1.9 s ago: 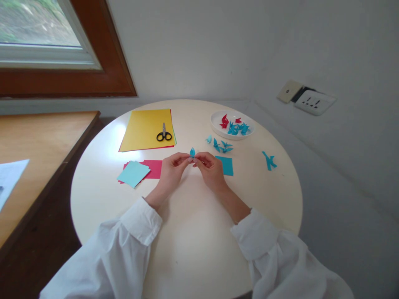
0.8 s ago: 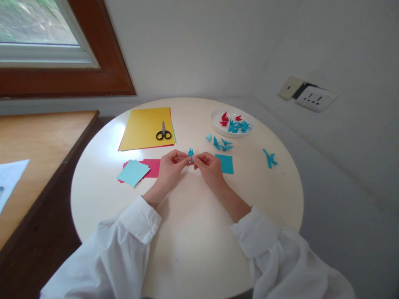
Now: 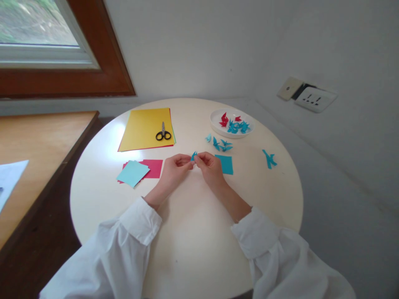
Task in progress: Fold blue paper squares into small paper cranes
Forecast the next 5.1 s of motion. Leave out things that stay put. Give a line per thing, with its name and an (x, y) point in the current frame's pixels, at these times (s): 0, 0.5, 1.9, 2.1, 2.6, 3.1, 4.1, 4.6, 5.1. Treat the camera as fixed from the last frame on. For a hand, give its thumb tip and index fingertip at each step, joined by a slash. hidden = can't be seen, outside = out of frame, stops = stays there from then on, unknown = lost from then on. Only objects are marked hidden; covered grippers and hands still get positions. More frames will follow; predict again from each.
left hand: (197, 162)/(192, 161) (198, 164)/(194, 168) (189, 155)/(188, 156) (191, 156)/(189, 157) (193, 157)/(190, 158) (191, 158)/(189, 160) (190, 156)/(184, 153) (190, 156)/(188, 156) (190, 155)/(188, 156)

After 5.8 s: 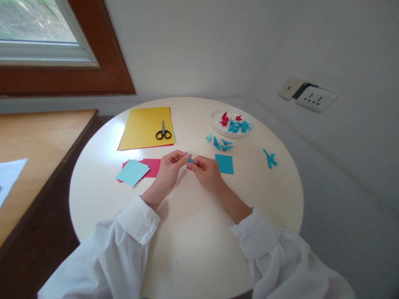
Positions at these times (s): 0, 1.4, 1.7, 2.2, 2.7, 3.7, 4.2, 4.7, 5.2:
left hand: (193, 156)/(190, 160) (191, 156)/(189, 152) (190, 156)/(189, 152) (189, 158)/(189, 154) (189, 161)/(189, 155) (189, 163)/(189, 158) (189, 163)/(189, 155) stops
right hand: (187, 163)/(189, 170) (193, 162)/(187, 151) (192, 161)/(186, 153) (190, 164)/(191, 161) (190, 165)/(192, 165) (190, 167)/(192, 167) (191, 166)/(191, 166) stops

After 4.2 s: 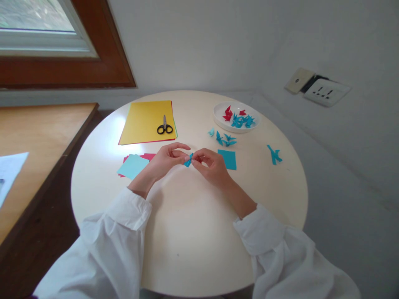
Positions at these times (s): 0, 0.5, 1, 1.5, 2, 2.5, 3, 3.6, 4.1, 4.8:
small blue paper crane: (189, 161) (189, 158) (189, 157) (190, 154) (191, 154) (190, 153) (190, 153) (191, 153) (190, 153) (188, 151)

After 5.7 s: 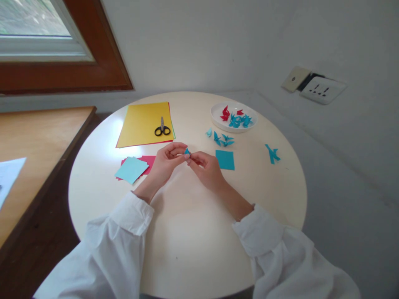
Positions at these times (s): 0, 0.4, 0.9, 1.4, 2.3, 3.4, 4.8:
left hand: (190, 156)/(186, 148) (190, 157)/(184, 152) (185, 148)/(184, 152) (187, 151)/(186, 156) (186, 152)/(183, 159) (184, 149)/(183, 156) (190, 155)/(185, 164)
right hand: (186, 159)/(186, 163) (186, 161)/(186, 165) (190, 159)/(188, 161) (191, 159)/(187, 160) (190, 160)/(183, 157) (187, 162)/(184, 164) (192, 156)/(194, 162)

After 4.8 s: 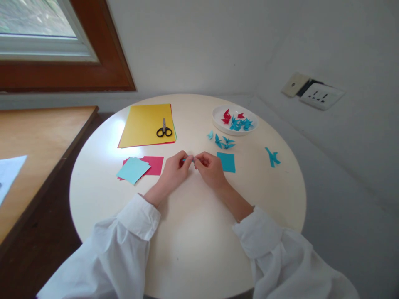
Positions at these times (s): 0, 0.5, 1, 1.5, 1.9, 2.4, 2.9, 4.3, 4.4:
small blue paper crane: (188, 160) (192, 158) (192, 157) (192, 155) (241, 137) (237, 147) stops
teal blue paper square: (226, 163) (226, 163) (226, 163) (226, 163) (226, 163) (226, 163) (224, 163) (144, 141) (144, 141)
left hand: (192, 157)/(187, 166) (192, 153)/(187, 165) (191, 150)/(187, 164) (188, 150)/(185, 161) (185, 150)/(180, 161) (183, 150)/(177, 160) (182, 156)/(176, 169) (130, 172)/(126, 160) (135, 174)/(128, 160)
right hand: (194, 158)/(196, 164) (194, 154)/(196, 165) (195, 153)/(195, 163) (197, 151)/(198, 161) (246, 137)/(240, 146) (244, 145)/(241, 153) (221, 174)/(224, 155) (143, 172)/(138, 169) (151, 160)/(146, 158)

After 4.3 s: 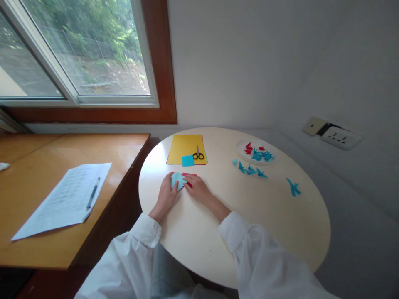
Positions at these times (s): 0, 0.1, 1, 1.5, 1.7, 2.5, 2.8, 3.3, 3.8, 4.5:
teal blue paper square: (188, 161) (188, 161) (179, 173) (179, 180) stops
left hand: (178, 181)/(175, 173) (180, 183)/(176, 173) (180, 185)/(174, 170) (181, 186)/(180, 181) (181, 185)/(180, 180) (190, 165)/(187, 158) (190, 164)/(186, 161) (192, 166)/(188, 160) (190, 161)/(187, 161) (188, 157)/(184, 160)
right hand: (184, 183)/(180, 180) (191, 175)/(186, 173) (186, 173)/(185, 175) (194, 177)/(189, 174) (199, 171)/(200, 157) (207, 163)/(204, 154) (207, 165)/(204, 157) (202, 161)/(202, 159) (205, 163)/(205, 155) (201, 159)/(202, 153)

